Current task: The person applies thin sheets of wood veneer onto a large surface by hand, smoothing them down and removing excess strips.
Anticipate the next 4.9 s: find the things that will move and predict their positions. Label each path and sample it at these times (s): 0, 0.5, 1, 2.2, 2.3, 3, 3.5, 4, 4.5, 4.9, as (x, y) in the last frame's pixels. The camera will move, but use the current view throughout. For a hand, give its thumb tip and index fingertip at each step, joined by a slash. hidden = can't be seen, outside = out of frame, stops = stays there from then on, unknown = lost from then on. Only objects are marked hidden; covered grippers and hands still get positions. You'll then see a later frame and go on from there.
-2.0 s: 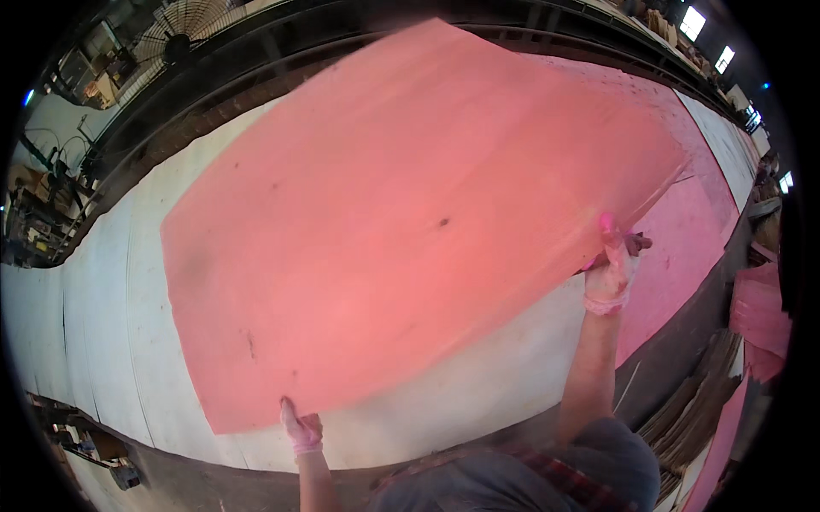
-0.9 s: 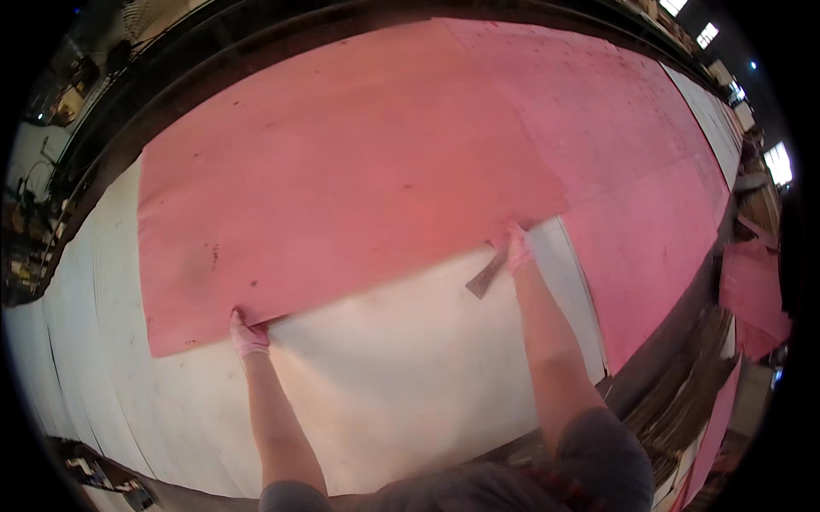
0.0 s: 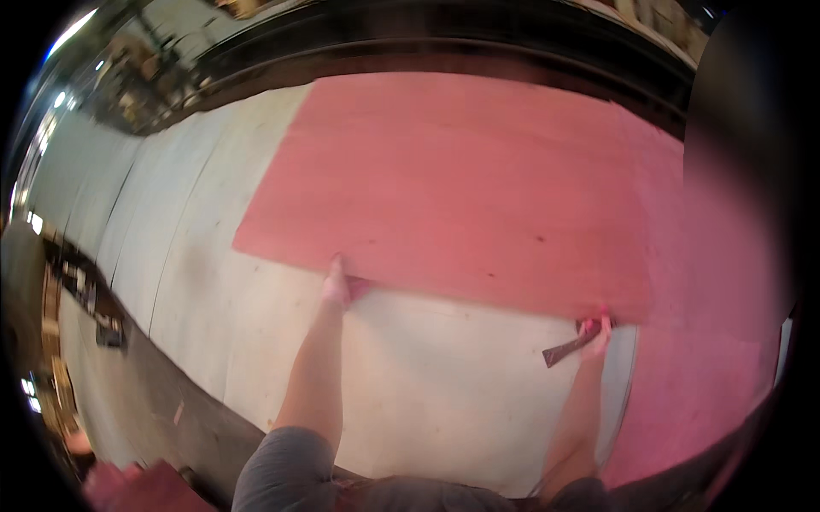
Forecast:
pink veneer sheet: (455, 192) (411, 204) stops
flat metal scraper knife: (571, 344) (430, 433) (345, 432) (312, 409) (297, 401) (192, 441) (163, 448) (151, 461) (139, 482) (145, 506)
left hand: (340, 254)/(355, 259) (303, 364)/(270, 349) (261, 358)/(252, 341) (162, 314)/(153, 304) (163, 314)/(154, 304) (198, 337)/(198, 321) (201, 417)/(209, 409) (181, 493)/(185, 495) (164, 511)/outside (134, 511)/outside
right hand: (606, 314)/(600, 312) (443, 396)/(436, 393) (341, 394)/(335, 396) (314, 372)/(314, 377) (299, 362)/(298, 368) (182, 451)/(186, 452) (164, 451)/(164, 447) (151, 476)/(157, 476) (140, 492)/(142, 491) (144, 506)/(144, 505)

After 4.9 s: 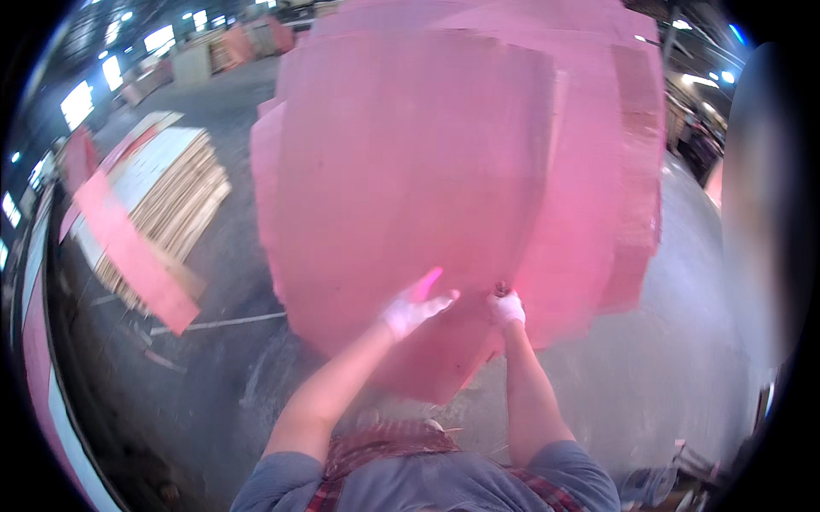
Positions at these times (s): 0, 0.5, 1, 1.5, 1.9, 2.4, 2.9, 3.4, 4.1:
pink veneer sheet: (410, 198) (361, 187) (167, 361) outside outside hidden hidden hidden hidden
flat metal scraper knife: (502, 297) (430, 356) (417, 462) (331, 504) outside hidden outside hidden hidden
left hand: (455, 298)/(447, 275) (433, 291)/(414, 279) (247, 484)/(234, 480) outside unknown
right hand: (500, 298)/(510, 295) (421, 370)/(423, 362) (411, 472)/(412, 465) outside (225, 501)/(231, 502) unknown

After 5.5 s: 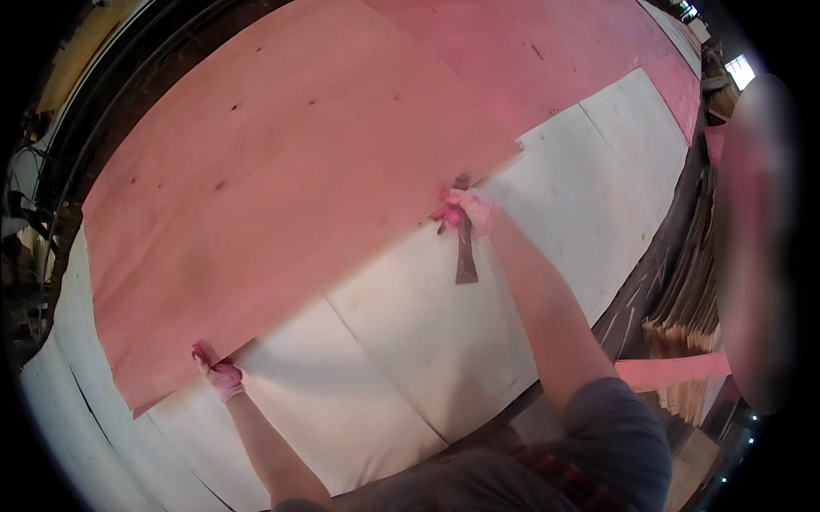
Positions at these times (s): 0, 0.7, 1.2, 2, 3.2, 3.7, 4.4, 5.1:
pink veneer sheet: (288, 173) (232, 198) (236, 192) (237, 140) stops
flat metal scraper knife: (465, 241) (471, 231) (468, 226) (396, 419) outside outside outside outside
left hand: (196, 357)/(195, 343) (206, 345)/(205, 336) (215, 345)/(218, 333) (261, 461)/(258, 444) (556, 491)/(556, 483) (557, 485)/(555, 478) outside outside
right hand: (444, 191)/(442, 201) (447, 180)/(441, 184) (454, 167)/(452, 174) (361, 391)/(360, 391) outside outside outside outside

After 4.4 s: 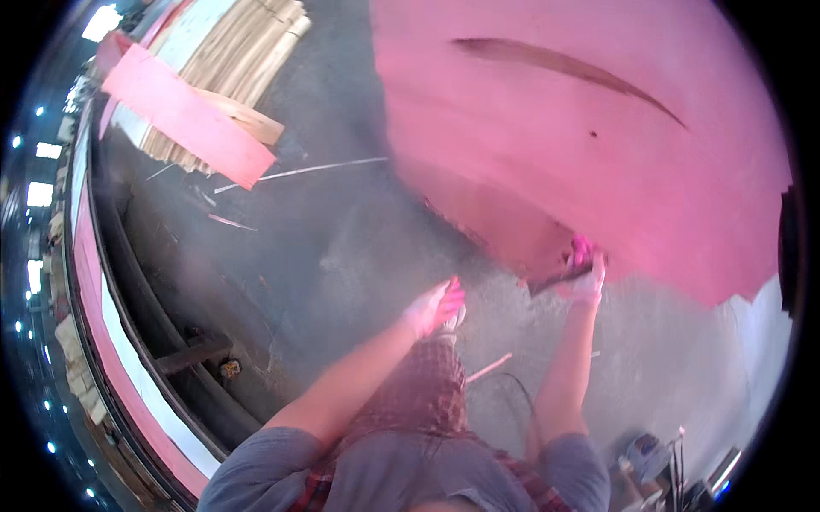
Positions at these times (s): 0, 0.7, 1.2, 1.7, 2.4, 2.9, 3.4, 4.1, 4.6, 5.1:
pink veneer sheet with a long split: (589, 115) (577, 112) (549, 125) (238, 275) (134, 240) (95, 275) (88, 332) (136, 333) (130, 330) (105, 305)
flat metal scraper knife: (560, 276) (555, 293) (519, 365) hidden hidden hidden (83, 326) (121, 248) (104, 257) (87, 247)
left hand: (448, 282)/(457, 287) (433, 286)/(443, 282) (385, 237)/(408, 219) (187, 379)/(196, 369) (123, 349)/(132, 332) (110, 351)/(111, 341) (86, 388)/(87, 385) (138, 345)/(142, 353) (160, 360)/(170, 357) (122, 343)/(133, 345)
right hand: (602, 247)/(590, 242) (587, 264)/(581, 263) (500, 360)/(503, 346) (403, 396)/(393, 389) (137, 209)/(138, 219) (75, 235)/(77, 246) (72, 325)/(76, 330) (114, 250)/(117, 247) (102, 265)/(105, 262) (85, 252)/(87, 251)

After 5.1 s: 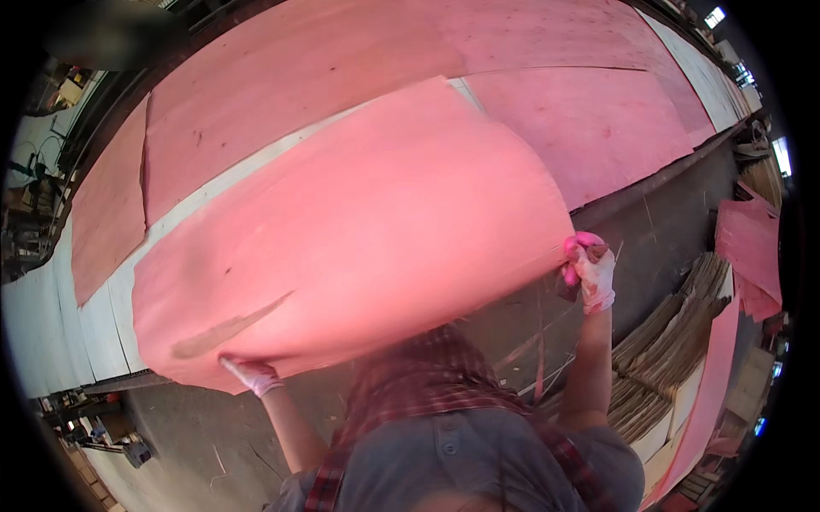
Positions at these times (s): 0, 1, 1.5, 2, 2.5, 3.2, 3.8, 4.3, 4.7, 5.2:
pink veneer sheet with a long split: (359, 230) (324, 243) (319, 266) (318, 294) (255, 260) stops
long pink veneer strip: hidden hidden hidden hidden (269, 365) (258, 188) (301, 193) (342, 172) (349, 171) (345, 233)
flat metal scraper knife: (573, 275) (494, 245) (440, 263) (330, 289) (234, 254) (333, 294) (408, 270) (484, 244) (533, 228) (518, 243)
left hand: (220, 359)/(230, 340) (294, 360)/(305, 357) (324, 381)/(340, 363) (332, 429)/(340, 419) (252, 385)/(241, 369) (211, 214)/(235, 215) (233, 234)/(239, 236) (229, 233)/(240, 234) (225, 245)/(234, 245) (221, 278)/(231, 270)
right hand: (571, 244)/(571, 240) (480, 240)/(487, 226) (426, 267)/(420, 242) (321, 313)/(297, 312) (194, 249)/(208, 240) (331, 303)/(340, 307) (331, 304)/(333, 306) (494, 206)/(494, 203) (546, 203)/(543, 200) (543, 223)/(535, 217)

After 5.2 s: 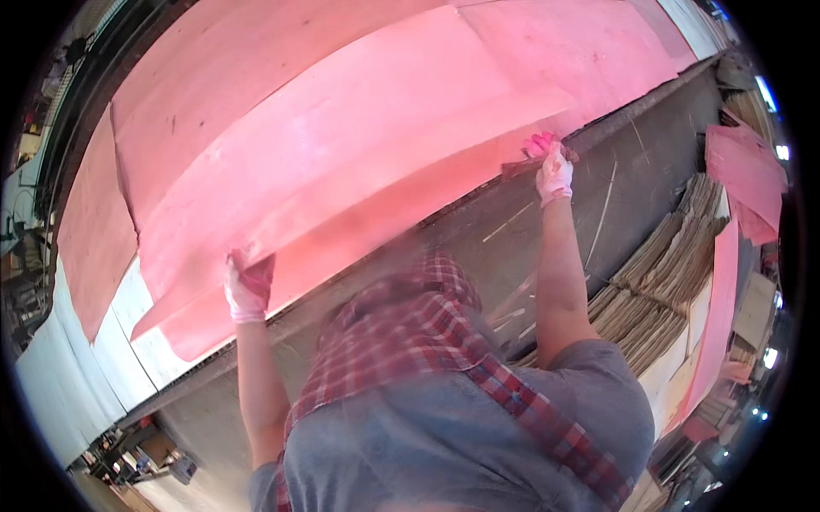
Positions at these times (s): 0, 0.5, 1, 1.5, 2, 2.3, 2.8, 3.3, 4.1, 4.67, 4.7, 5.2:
long pink veneer strip: (352, 179) (346, 256) (334, 318) (396, 410) (293, 433) (243, 464) (124, 417) (148, 352) (127, 354) (141, 327) stops
flat metal scraper knife: (528, 164) (463, 271) (490, 341) (519, 401) (372, 394) (285, 446) (139, 373) (199, 372) (173, 381) (223, 346) (224, 346) (207, 354)
left hand: (230, 257)/(238, 247) (203, 318)/(226, 291) (260, 364)/(260, 351) (345, 425)/(343, 417) (274, 461)/(272, 451) (233, 483)/(233, 475) (113, 441)/(109, 435) (144, 403)/(154, 397) (133, 386)/(131, 380) (139, 358)/(141, 357) stops
right hand: (551, 141)/(540, 137) (503, 236)/(500, 228) (498, 324)/(503, 316) (523, 382)/(522, 377) (362, 382)/(368, 364) (248, 438)/(259, 421) (114, 365)/(112, 349) (184, 358)/(191, 354) (156, 366)/(166, 358) (207, 319)/(211, 312) (208, 318)/(213, 311) (190, 328)/(194, 325)

